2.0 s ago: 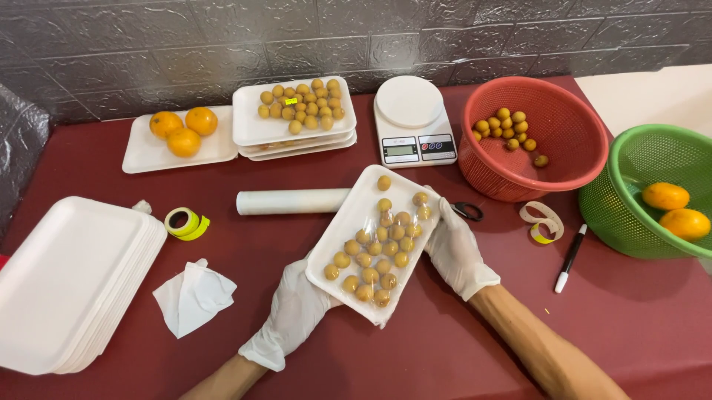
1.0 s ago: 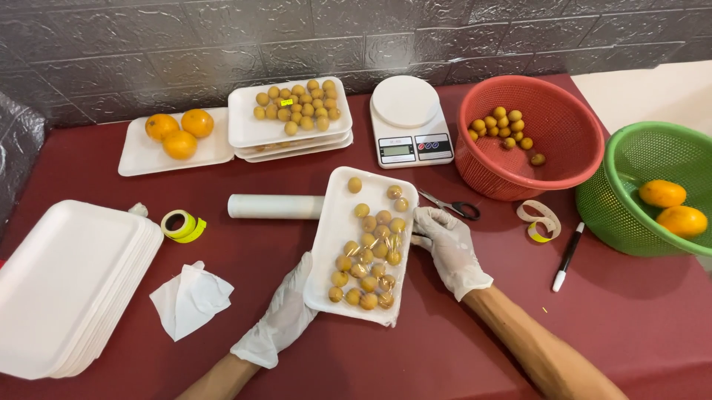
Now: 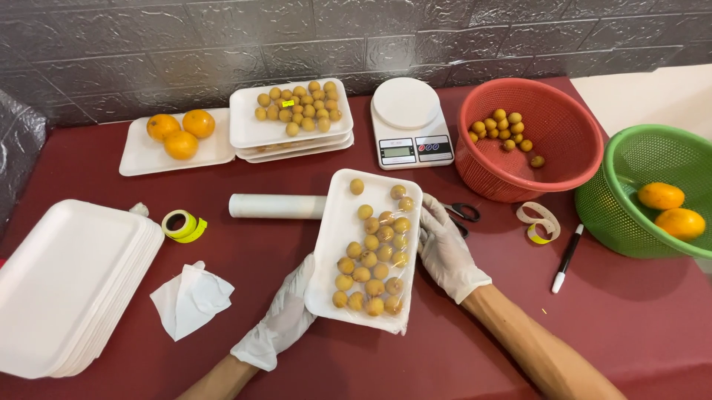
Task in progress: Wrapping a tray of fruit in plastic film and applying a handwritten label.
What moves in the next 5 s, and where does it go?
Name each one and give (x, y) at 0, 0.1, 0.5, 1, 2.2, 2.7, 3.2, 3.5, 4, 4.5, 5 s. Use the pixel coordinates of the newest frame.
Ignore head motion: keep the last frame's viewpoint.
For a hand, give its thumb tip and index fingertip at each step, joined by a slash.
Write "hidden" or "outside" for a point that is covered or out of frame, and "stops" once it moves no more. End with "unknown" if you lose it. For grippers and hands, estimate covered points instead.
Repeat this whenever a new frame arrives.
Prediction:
white foam tray of small yellow fruit in plastic film: (364, 251) (364, 249) (368, 249) (375, 258) (359, 252) (360, 252) (365, 258) (364, 259) (367, 259) (369, 264) (351, 242)
left hand: (316, 257)/(345, 244) (316, 257)/(344, 243) (321, 261)/(346, 244) (334, 265)/(363, 252) (312, 255)/(343, 240) (314, 257)/(343, 244) (315, 260)/(349, 249) (317, 260)/(350, 245) (323, 263)/(356, 244) (327, 264)/(359, 247) (307, 250)/(339, 230)
right hand: (418, 207)/(418, 195) (417, 207)/(416, 195) (423, 207)/(407, 201) (429, 205)/(422, 202) (403, 224)/(404, 233) (405, 221)/(402, 226) (402, 222)/(398, 217) (403, 223)/(393, 211) (414, 217)/(406, 224) (409, 218)/(395, 198) (409, 218)/(388, 213)

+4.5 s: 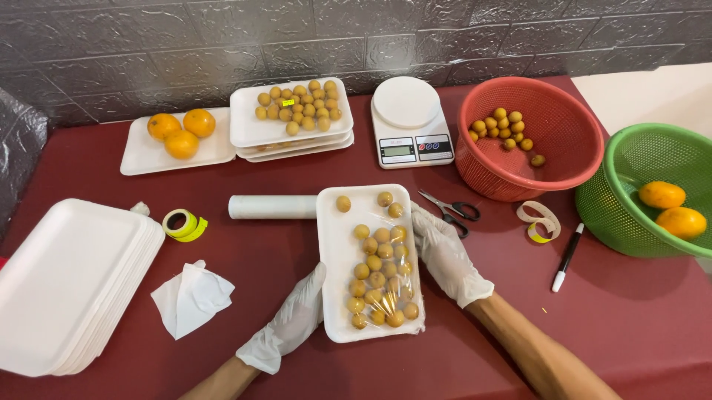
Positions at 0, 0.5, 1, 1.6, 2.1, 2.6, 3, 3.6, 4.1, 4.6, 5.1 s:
white foam tray of small yellow fruit in plastic film: (369, 262) (352, 240) (350, 238) (350, 241) (348, 241) (324, 288) (315, 291) (327, 298) (331, 299) (341, 293) (302, 256)
left hand: (328, 262)/(360, 245) (308, 248)/(340, 228) (303, 248)/(333, 228) (300, 253)/(334, 232) (312, 252)/(340, 225) (235, 289)/(311, 225) (240, 281)/(304, 232) (267, 260)/(319, 236) (264, 259)/(310, 231) (258, 249)/(298, 218) (238, 238)/(275, 206)
right hand: (409, 216)/(396, 197) (409, 216)/(389, 211) (398, 229)/(396, 240) (399, 230)/(390, 227) (395, 232)/(378, 220) (376, 261)/(354, 251) (371, 270)/(356, 266) (381, 261)/(368, 228) (371, 260)/(350, 229) (369, 257)/(353, 222) (376, 250)/(360, 239)

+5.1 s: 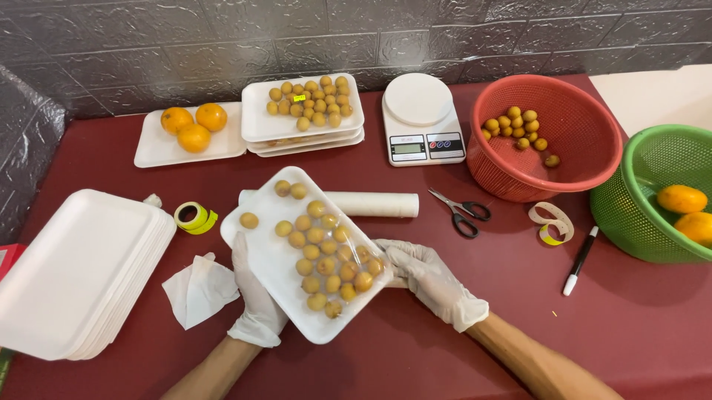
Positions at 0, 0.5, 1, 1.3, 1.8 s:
left hand: (245, 233)/(283, 202) (240, 233)/(270, 197) (237, 234)/(260, 196) (236, 238)/(256, 194) (240, 244)/(271, 202)
right hand: (383, 248)/(367, 237) (384, 254)/(384, 253) (382, 253)/(381, 249) (385, 249)/(368, 256) (378, 251)/(365, 247)

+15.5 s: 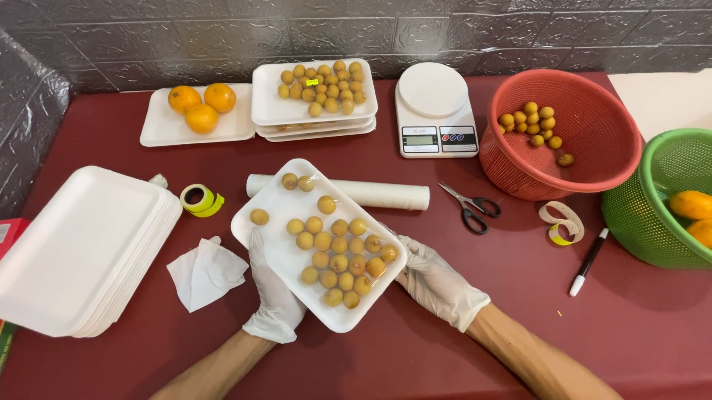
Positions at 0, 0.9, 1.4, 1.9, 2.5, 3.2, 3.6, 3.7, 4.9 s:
white foam tray of small yellow fruit in plastic film: (319, 244) (312, 241) (338, 234) (345, 289) (349, 290) (358, 256) stops
right hand: (394, 237)/(385, 245) (406, 242)/(374, 230) (416, 219)/(394, 215) (400, 230)/(382, 233) (402, 229)/(392, 244) (410, 210)/(408, 236) (423, 218)/(413, 224) (426, 219)/(419, 217) (399, 222)/(389, 201)

